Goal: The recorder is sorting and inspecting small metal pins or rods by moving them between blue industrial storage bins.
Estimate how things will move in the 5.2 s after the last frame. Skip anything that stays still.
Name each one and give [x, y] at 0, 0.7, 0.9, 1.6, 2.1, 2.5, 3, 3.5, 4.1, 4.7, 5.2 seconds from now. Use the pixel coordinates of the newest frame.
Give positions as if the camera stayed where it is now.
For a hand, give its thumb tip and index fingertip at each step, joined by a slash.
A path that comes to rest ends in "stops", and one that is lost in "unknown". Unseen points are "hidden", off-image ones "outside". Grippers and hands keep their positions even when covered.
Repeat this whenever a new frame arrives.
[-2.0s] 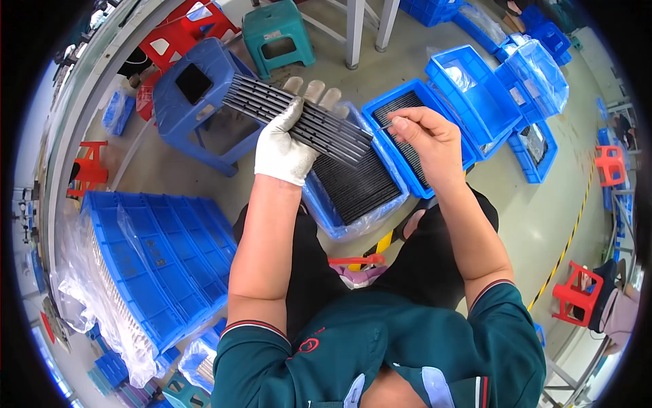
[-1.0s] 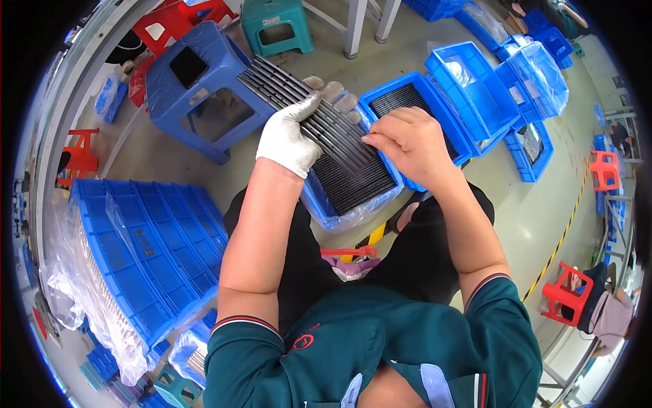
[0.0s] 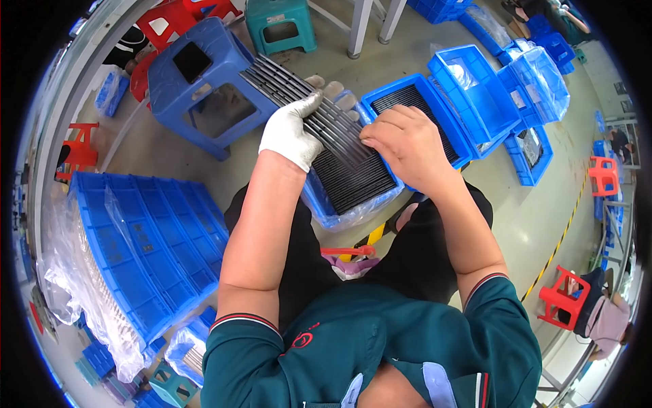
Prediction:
small thin metal gauge tool: hidden [360, 141] [361, 140] [366, 134] [369, 130] [363, 139] [357, 143] [348, 157] [348, 152] [349, 147] hidden
left hand: [316, 93]/[320, 81] [315, 94]/[319, 82] [314, 94]/[317, 82] [312, 95]/[316, 85] [309, 93]/[312, 82] [307, 98]/[311, 74] [305, 103]/[305, 74] [311, 103]/[311, 79] [310, 104]/[307, 84] stops
right hand: [370, 141]/[374, 136] [371, 141]/[373, 135] [372, 141]/[376, 138] [367, 145]/[379, 140] [377, 125]/[383, 121] [375, 131]/[379, 127] [368, 136]/[375, 132] [364, 149]/[367, 141] [357, 153]/[361, 151] [359, 143]/[364, 140] [354, 152]/[359, 149]

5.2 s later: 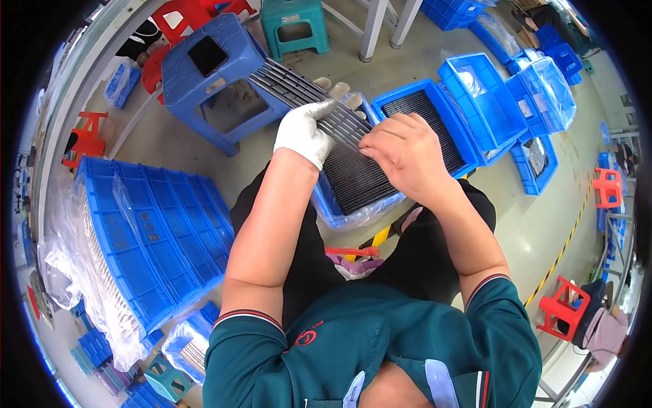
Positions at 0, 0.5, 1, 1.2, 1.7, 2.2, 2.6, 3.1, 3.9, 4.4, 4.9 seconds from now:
bundle of dark metal rods: [313, 103] [319, 104] [320, 100] [322, 103] [315, 100] [338, 125] [345, 193] [348, 166] hidden hidden hidden
small thin metal gauge tool: hidden hidden hidden [373, 142] [390, 129] [405, 117] [436, 118] [460, 146] [454, 149] [449, 148] [465, 143]
left hand: [328, 102]/[324, 84] [332, 101]/[330, 84] [334, 98]/[331, 81] [332, 96]/[330, 77] [325, 93]/[324, 74] [346, 117]/[348, 112] [357, 191]/[355, 190] [350, 166]/[347, 165] [348, 150]/[345, 139] [351, 151]/[342, 139] [318, 140]/[304, 142]
right hand: [367, 151]/[372, 148] [374, 151]/[382, 149] [374, 141]/[385, 139] [381, 133]/[388, 131] [372, 148]/[376, 144] [411, 106]/[414, 108] [443, 121]/[449, 119] [468, 146]/[473, 141] [456, 153]/[465, 143] [453, 152]/[459, 142] [472, 147]/[480, 140]

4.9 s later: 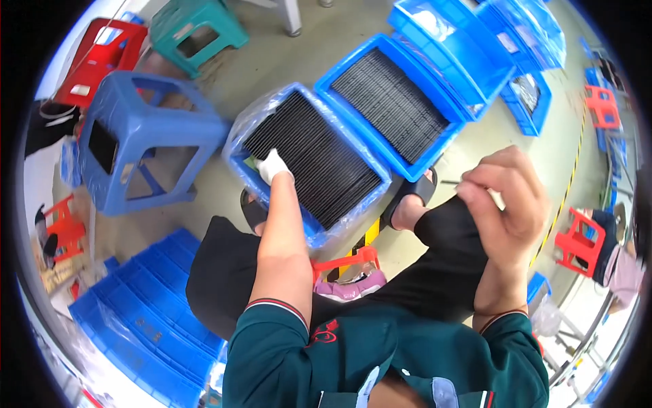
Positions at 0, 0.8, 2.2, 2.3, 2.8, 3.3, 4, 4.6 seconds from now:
bundle of dark metal rods: hidden hidden [314, 129] [281, 144] [243, 172] [211, 183] [212, 188] [221, 182]
small thin metal gauge tool: [451, 183] [548, 199] [481, 143] [424, 115] [351, 116] [365, 122] [316, 192] [296, 212]
left hand: [270, 150]/[256, 155] [375, 97]/[363, 82] [305, 109]/[319, 90] [253, 118]/[262, 90] [242, 147]/[252, 99] [189, 165]/[197, 129] [205, 166]/[205, 142] [226, 161]/[226, 146]
right hand: [464, 184]/[476, 176] [555, 198]/[558, 200] [508, 135]/[495, 130] [456, 106]/[440, 107] [390, 99]/[359, 104] [389, 120]/[372, 119] [324, 186]/[329, 175] [311, 206]/[317, 198]

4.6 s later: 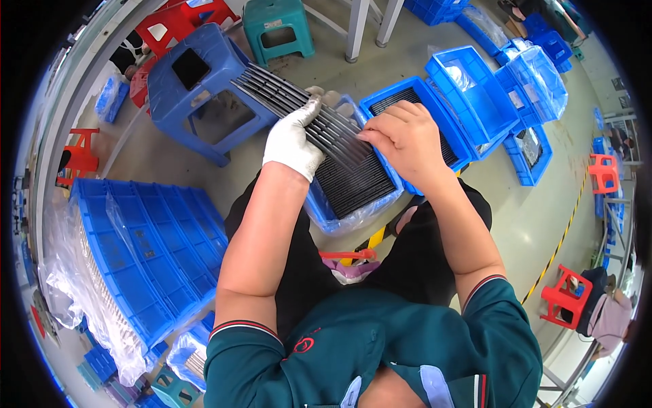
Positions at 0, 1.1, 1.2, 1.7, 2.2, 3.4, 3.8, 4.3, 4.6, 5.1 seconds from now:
bundle of dark metal rods: [304, 113] [299, 113] [300, 112] [303, 115] [293, 114] [291, 113] stops
small thin metal gauge tool: [357, 137] [361, 135] [361, 136] [349, 148] [355, 138] [347, 144] stops
left hand: [316, 99]/[318, 91] [306, 99]/[312, 85] [308, 100]/[314, 86] [310, 103]/[318, 88] [302, 103]/[305, 91] [307, 102]/[305, 95] [305, 101]/[305, 91] stops
right hand: [367, 135]/[373, 129] [371, 127]/[377, 123] [369, 129]/[376, 125] [361, 139]/[380, 139] [364, 128]/[373, 124] [355, 138]/[362, 133] [354, 139]/[359, 134] [356, 137]/[362, 132] [349, 145]/[355, 141] [354, 138]/[357, 132]

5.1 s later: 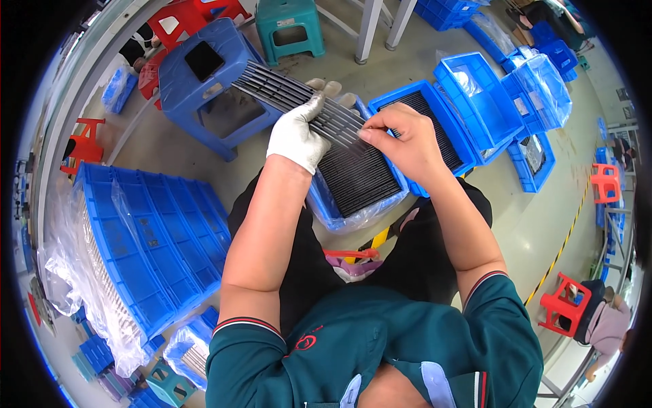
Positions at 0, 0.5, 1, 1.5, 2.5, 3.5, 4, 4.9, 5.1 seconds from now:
bundle of dark metal rods: [303, 104] [306, 103] [305, 104] [309, 108] [336, 131] hidden hidden hidden hidden
small thin metal gauge tool: [357, 142] [360, 136] [356, 141] [358, 145] [396, 120] [459, 146] [453, 147] stops
left hand: [318, 94]/[318, 84] [318, 93]/[321, 81] [313, 91]/[318, 77] [316, 94]/[321, 82] [348, 128]/[351, 121] [345, 158]/[344, 156] [348, 168]/[347, 153] [327, 165]/[308, 162] [320, 149]/[306, 165]
right hand: [367, 134]/[370, 129] [371, 132]/[374, 126] [366, 133]/[369, 128] [371, 139]/[372, 135] [406, 117]/[409, 113] [463, 153]/[470, 140] [457, 153]/[464, 142] stops

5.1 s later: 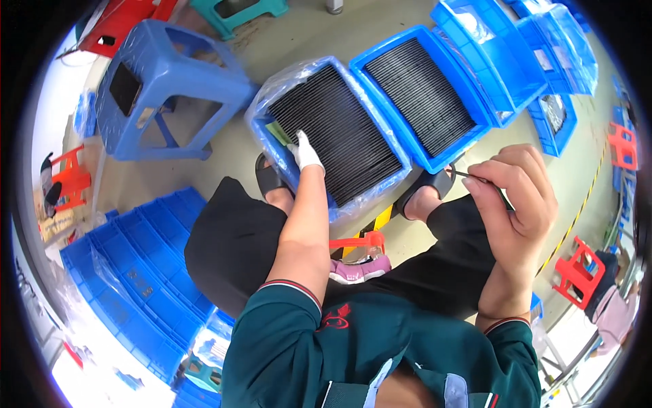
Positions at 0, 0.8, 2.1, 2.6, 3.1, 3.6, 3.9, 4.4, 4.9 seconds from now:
bundle of dark metal rods: hidden hidden [411, 90] [327, 106] [277, 126] [249, 134] [246, 130] stops
small thin metal gauge tool: [461, 174] [564, 197] [550, 187] [473, 93] [378, 98] [363, 148] [350, 150] [333, 166] hidden
left hand: [297, 128]/[287, 145] [394, 87]/[387, 73] [412, 86]/[420, 81] [297, 76]/[311, 56] [274, 97]/[280, 60] [247, 108]/[255, 86] [243, 108]/[249, 88] [247, 110]/[246, 97] [265, 107]/[261, 99]
right hand: [473, 179]/[480, 169] [567, 207]/[577, 199] [554, 197]/[564, 187] [497, 104]/[487, 93] [424, 92]/[407, 84] [382, 142]/[382, 132] [366, 145]/[369, 135] [347, 159]/[349, 148] [338, 180]/[337, 181]

